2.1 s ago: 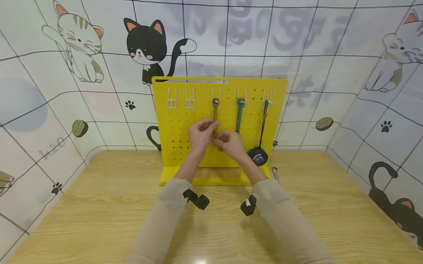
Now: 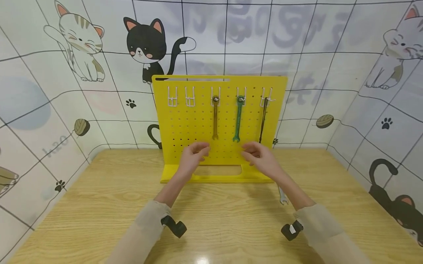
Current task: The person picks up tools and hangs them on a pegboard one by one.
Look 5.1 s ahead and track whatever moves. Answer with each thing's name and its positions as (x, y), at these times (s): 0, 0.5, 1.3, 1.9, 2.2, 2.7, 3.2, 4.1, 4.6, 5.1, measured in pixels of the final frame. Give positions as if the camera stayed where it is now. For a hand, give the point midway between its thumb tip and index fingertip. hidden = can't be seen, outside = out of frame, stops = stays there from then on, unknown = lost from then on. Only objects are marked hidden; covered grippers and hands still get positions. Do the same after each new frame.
silver combination wrench: (280, 190) (280, 190) (280, 190) (280, 190) (287, 182) (289, 183) (295, 185) (290, 182) (284, 177) (273, 166)
left hand: (212, 146) (220, 156) (236, 165) (249, 171) (254, 173) (265, 181) (276, 187) (284, 181) (281, 174) (273, 164)
right hand: (245, 151) (257, 157) (279, 171) (285, 192) (285, 198) (289, 207) (292, 206) (287, 206) (280, 200) (271, 192)

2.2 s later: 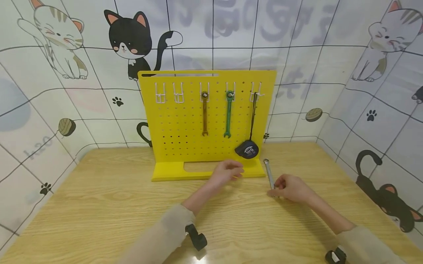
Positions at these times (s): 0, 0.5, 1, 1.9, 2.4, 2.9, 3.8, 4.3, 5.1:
silver combination wrench: (270, 177) (271, 179) (274, 181) (271, 178) (266, 172) (256, 163) (234, 157) (223, 154) (198, 142)
left hand: (246, 168) (256, 175) (267, 181) (274, 175) (271, 168) (263, 158) (241, 151) (229, 148) (205, 137)
right hand: (275, 191) (280, 200) (282, 199) (278, 199) (271, 194) (262, 186) (243, 179) (230, 175) (206, 163)

